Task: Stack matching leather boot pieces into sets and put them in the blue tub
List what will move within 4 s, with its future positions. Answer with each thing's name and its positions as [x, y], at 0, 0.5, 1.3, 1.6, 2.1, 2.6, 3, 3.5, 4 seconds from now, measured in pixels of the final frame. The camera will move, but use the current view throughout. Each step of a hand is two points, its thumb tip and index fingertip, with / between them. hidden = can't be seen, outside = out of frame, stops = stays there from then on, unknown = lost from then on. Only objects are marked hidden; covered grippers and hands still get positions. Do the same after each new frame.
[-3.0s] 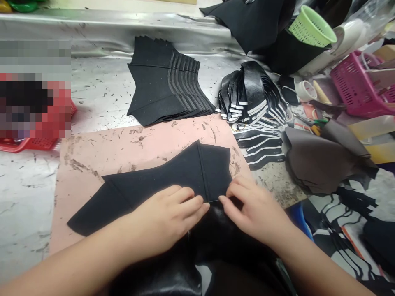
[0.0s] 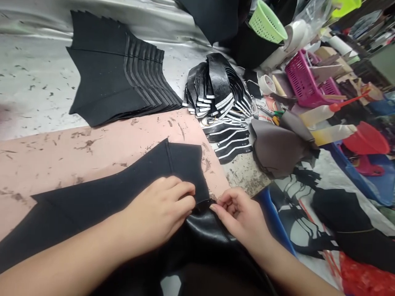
matte black lining panel: [127, 187] [128, 186] [128, 186] [127, 185] [125, 187] [127, 187] [133, 193] [132, 214] [126, 228]
glossy black leather boot shaft: [191, 243] [194, 241] [195, 243] [194, 243] [192, 235] [187, 249] [171, 281] [163, 290] [174, 283]
left hand: [189, 205]/[187, 211] [190, 207]/[187, 208] [191, 205]/[187, 207] [190, 209]/[185, 210] [167, 222]/[184, 217] [169, 227]/[184, 215] [166, 244]/[182, 220] [124, 281]/[136, 255] outside
right hand: [215, 204]/[222, 208] [214, 203]/[206, 201] [218, 213]/[206, 206] [222, 216]/[203, 208] [222, 216]/[202, 206] [209, 213]/[186, 206] [214, 224]/[187, 219] [226, 235]/[201, 231] unknown

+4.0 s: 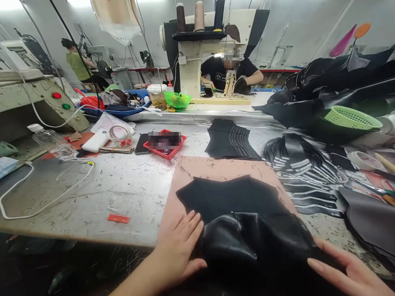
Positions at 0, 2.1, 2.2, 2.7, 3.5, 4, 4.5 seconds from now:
glossy black leather boot shaft: [253, 243] [208, 157] stops
U-shaped black leather vamp: hidden [218, 248] [222, 254] [199, 252] [204, 239] [204, 244] [215, 235]
left hand: [202, 261]/[205, 225] [225, 232]/[216, 200] [231, 236]/[219, 201] [218, 181]/[220, 183] [215, 177]/[218, 182] [217, 183]/[222, 187] [223, 167]/[220, 168]

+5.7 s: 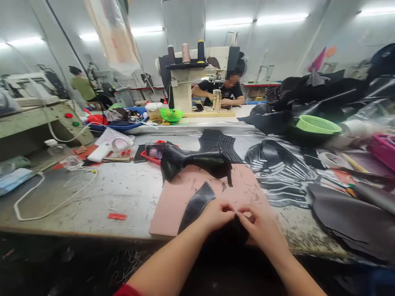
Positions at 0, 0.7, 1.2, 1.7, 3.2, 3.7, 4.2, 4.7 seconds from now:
glossy black leather boot shaft: [195, 160] [195, 160] [195, 160] [195, 163] [222, 194] [222, 193] stops
U-shaped black leather vamp: [213, 234] [212, 243] [217, 248] [201, 198] [180, 201] stops
left hand: [232, 214]/[234, 215] [231, 219]/[233, 219] [230, 219]/[232, 220] [218, 219]/[223, 219] [208, 230]/[210, 227] [213, 227]/[217, 222] [224, 232]/[225, 213] [224, 266]/[231, 224]
right hand: [238, 211]/[237, 215] [234, 216]/[231, 218] [263, 227]/[264, 235] [218, 169]/[221, 164] [236, 209]/[246, 185] [237, 209]/[245, 185] [237, 208]/[241, 189] [237, 208]/[239, 185]

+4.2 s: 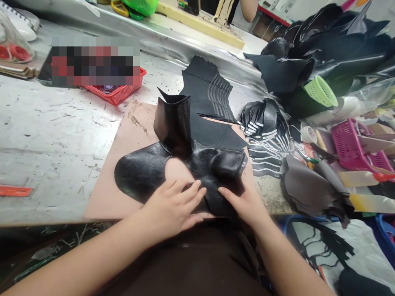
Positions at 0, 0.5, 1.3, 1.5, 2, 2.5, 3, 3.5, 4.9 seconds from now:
matte black lining panel: [215, 136] [216, 134] [223, 130] [227, 129] [236, 124] hidden hidden hidden hidden
glossy black leather boot shaft: [202, 163] [202, 161] [203, 178] [201, 167] [215, 184] hidden hidden hidden hidden
U-shaped black leather vamp: [141, 173] [140, 172] [139, 182] [132, 172] [158, 200] hidden hidden hidden hidden
left hand: [201, 214]/[204, 191] [194, 248]/[210, 204] [196, 254]/[213, 221] [167, 188]/[174, 180] [186, 166]/[182, 149] unknown
right hand: [221, 185]/[229, 161] [222, 185]/[230, 157] [173, 144]/[152, 105] [165, 126]/[160, 99] [228, 189]/[220, 178] unknown

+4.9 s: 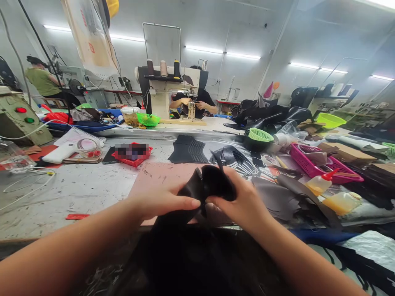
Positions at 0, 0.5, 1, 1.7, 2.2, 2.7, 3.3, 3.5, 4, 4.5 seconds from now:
glossy black leather boot shaft: [217, 187] [221, 189] [222, 195] [229, 195] [228, 195] [227, 190] [203, 174] [201, 171] [213, 192] [214, 197]
U-shaped black leather vamp: [179, 215] [180, 214] [180, 215] [184, 211] [185, 211] [187, 209] [171, 205] [171, 205] [166, 219] [184, 215]
left hand: [200, 203]/[205, 198] [206, 191]/[206, 195] [203, 196]/[212, 195] [204, 185]/[210, 187] [208, 187]/[216, 188] [212, 185]/[216, 183] [199, 168]/[200, 160] [197, 167]/[197, 161] [191, 195]/[201, 186] [192, 182]/[202, 179]
right hand: [213, 195]/[208, 170] [208, 195]/[209, 170] [213, 182]/[208, 172] [217, 185]/[214, 181] [216, 182]/[213, 178] [216, 178]/[215, 175] [195, 182]/[196, 132] [194, 183]/[194, 133] [207, 189]/[201, 167] [207, 187]/[205, 172]

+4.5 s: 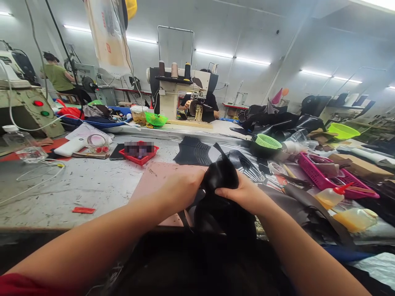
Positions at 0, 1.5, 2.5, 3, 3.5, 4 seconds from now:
glossy black leather boot shaft: [223, 201] [235, 198] [219, 191] [219, 191] [218, 190] [224, 193]
U-shaped black leather vamp: [191, 218] [173, 207] [174, 212] [174, 212] [175, 213] [176, 215]
left hand: [201, 185]/[210, 182] [195, 185]/[198, 186] [197, 186]/[208, 180] [199, 186]/[207, 180] [199, 186]/[208, 181] [199, 190]/[211, 187]
right hand: [216, 191]/[215, 175] [228, 192]/[223, 181] [211, 198]/[214, 169] [211, 197]/[214, 170] [210, 197]/[212, 171] [213, 199]/[220, 177]

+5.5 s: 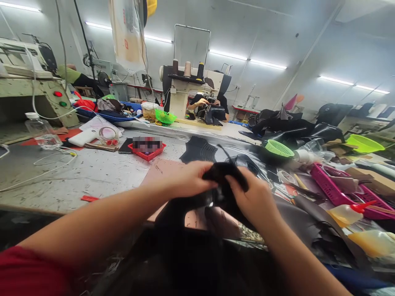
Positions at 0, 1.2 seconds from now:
glossy black leather boot shaft: [227, 189] [204, 198]
U-shaped black leather vamp: [179, 210] [177, 189]
left hand: [217, 180]/[223, 176] [182, 224]/[193, 208]
right hand: [230, 173]/[223, 170] [200, 215]/[193, 206]

